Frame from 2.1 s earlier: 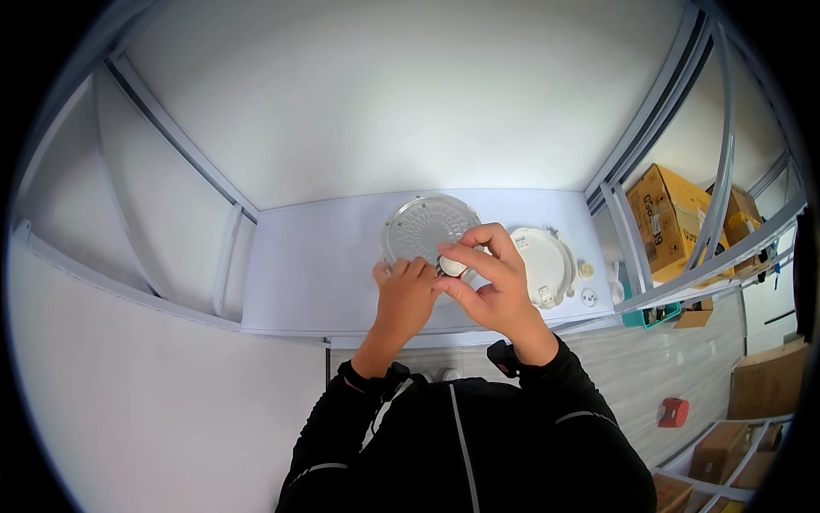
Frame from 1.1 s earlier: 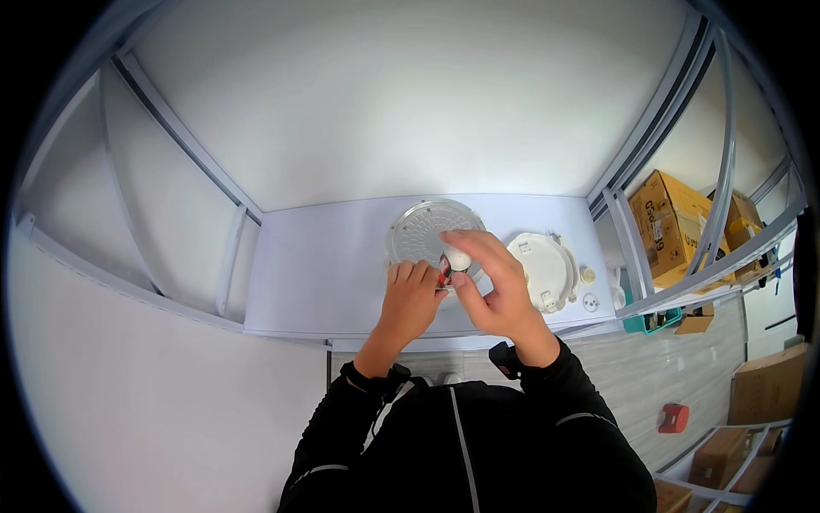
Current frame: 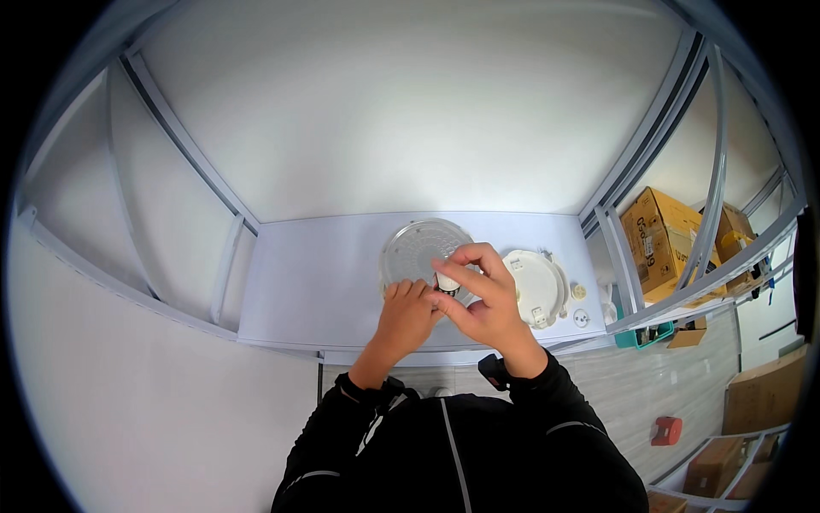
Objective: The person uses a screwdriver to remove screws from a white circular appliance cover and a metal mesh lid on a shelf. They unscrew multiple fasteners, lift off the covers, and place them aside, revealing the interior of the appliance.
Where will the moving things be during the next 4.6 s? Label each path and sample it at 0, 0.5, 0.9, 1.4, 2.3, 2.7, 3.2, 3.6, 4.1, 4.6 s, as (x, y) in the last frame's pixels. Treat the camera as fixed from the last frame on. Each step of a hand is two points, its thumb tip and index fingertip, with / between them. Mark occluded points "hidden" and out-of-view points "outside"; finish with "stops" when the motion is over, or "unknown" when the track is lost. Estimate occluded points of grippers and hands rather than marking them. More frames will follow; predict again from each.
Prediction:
red and white screwdriver: (447, 281) (444, 280) (444, 279) (451, 278) (448, 284) (451, 283) (446, 276) (449, 271) (475, 259) (480, 261)
left hand: (442, 309)/(433, 299) (445, 306)/(433, 300) (446, 306)/(435, 301) (448, 307)/(437, 299) (449, 312)/(436, 304) (448, 309)/(435, 302) (453, 306)/(435, 302) (453, 306)/(434, 302) (447, 308)/(439, 297) (413, 313)/(405, 293)
right hand: (438, 294)/(438, 255) (436, 298)/(441, 254) (444, 290)/(440, 252) (441, 291)/(445, 254) (443, 300)/(449, 259) (441, 297)/(451, 255) (443, 286)/(444, 247) (448, 277)/(447, 239) (462, 267)/(488, 231) (485, 263)/(514, 220)

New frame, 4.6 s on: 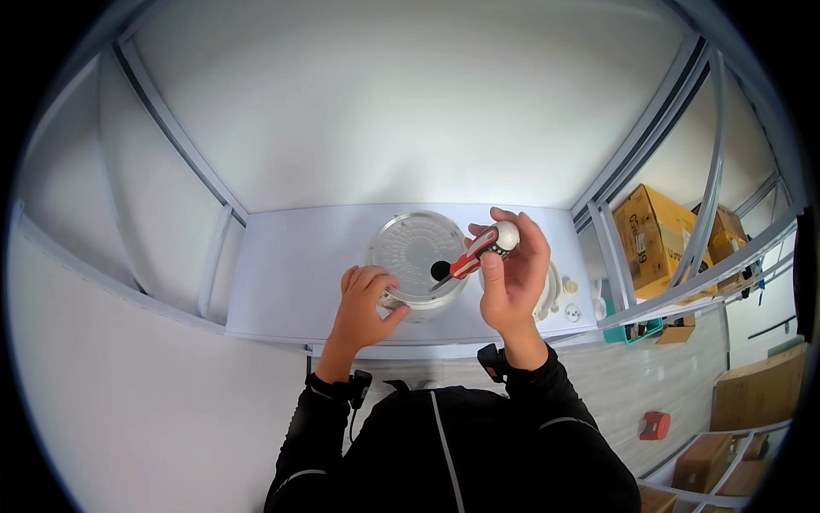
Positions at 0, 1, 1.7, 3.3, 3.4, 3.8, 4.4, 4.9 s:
red and white screwdriver: (477, 254) (520, 262) (474, 275) (359, 326) (360, 325) (362, 323) (366, 333) (482, 357)
round perforated metal lid: (419, 255) (419, 255) (416, 255) (326, 299) (328, 299) (335, 295) (324, 295) (324, 295)
left hand: (405, 306)/(397, 286) (411, 305)/(392, 280) (407, 304)/(361, 258) (316, 336)/(291, 296) (318, 336)/(294, 296) (325, 332)/(306, 295) (339, 307)/(338, 289) (394, 306)/(396, 280)
right hand: (482, 256)/(512, 213) (514, 255)/(531, 221) (454, 281)/(466, 249) (345, 331)/(357, 309) (348, 331)/(359, 310) (355, 327)/(364, 306) (366, 341)/(360, 308) (462, 359)/(484, 342)

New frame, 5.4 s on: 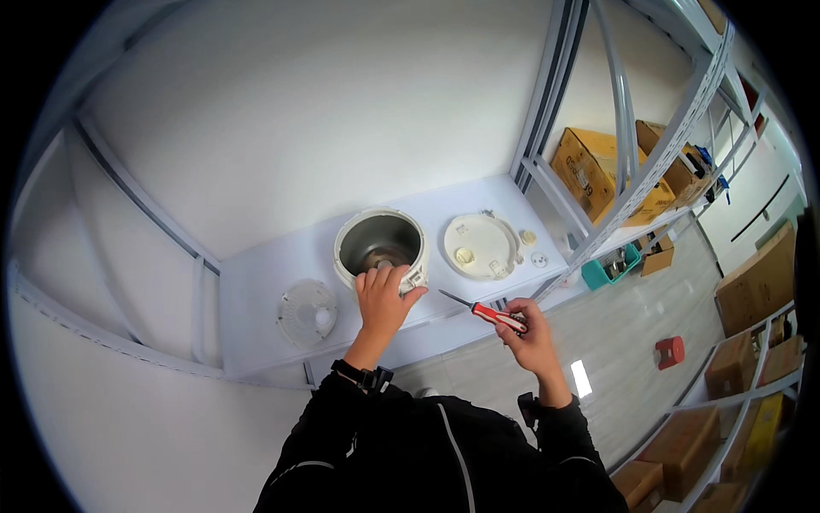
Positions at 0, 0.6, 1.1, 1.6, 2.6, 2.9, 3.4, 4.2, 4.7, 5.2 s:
red and white screwdriver: (492, 315) (465, 315) (459, 316) (460, 316) (452, 310) (456, 315) (455, 317) (455, 310) stops
left hand: (422, 290)/(406, 268) (410, 293)/(400, 269) (421, 289)/(402, 263) (420, 292)/(401, 266) (446, 314)/(440, 318) (447, 309)/(456, 314) (445, 306)/(453, 317) (450, 305)/(458, 305) (451, 302)/(457, 301) (453, 304)/(454, 300)
right hand: (497, 326)/(507, 311) (470, 328)/(472, 313) (462, 333)/(463, 310) (462, 334)/(464, 310) (464, 332)/(461, 308) (466, 334)/(471, 305) (463, 338)/(471, 311) (470, 326)/(466, 317) (469, 326)/(471, 310) (471, 320)/(473, 305)

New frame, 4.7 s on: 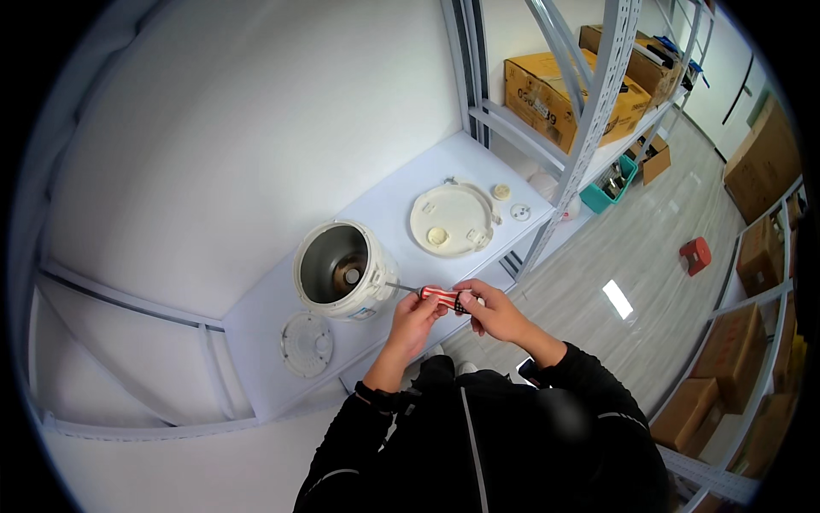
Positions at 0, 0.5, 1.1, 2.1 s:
red and white screwdriver: (437, 296) (436, 294) (442, 295) (460, 297)
left hand: (432, 293)/(440, 289) (437, 293)/(439, 286) (409, 280)/(415, 281) (400, 283)/(416, 280)
right hand: (456, 314)/(455, 295) (454, 310)/(454, 291) (457, 316)/(455, 288) (477, 319)/(471, 292)

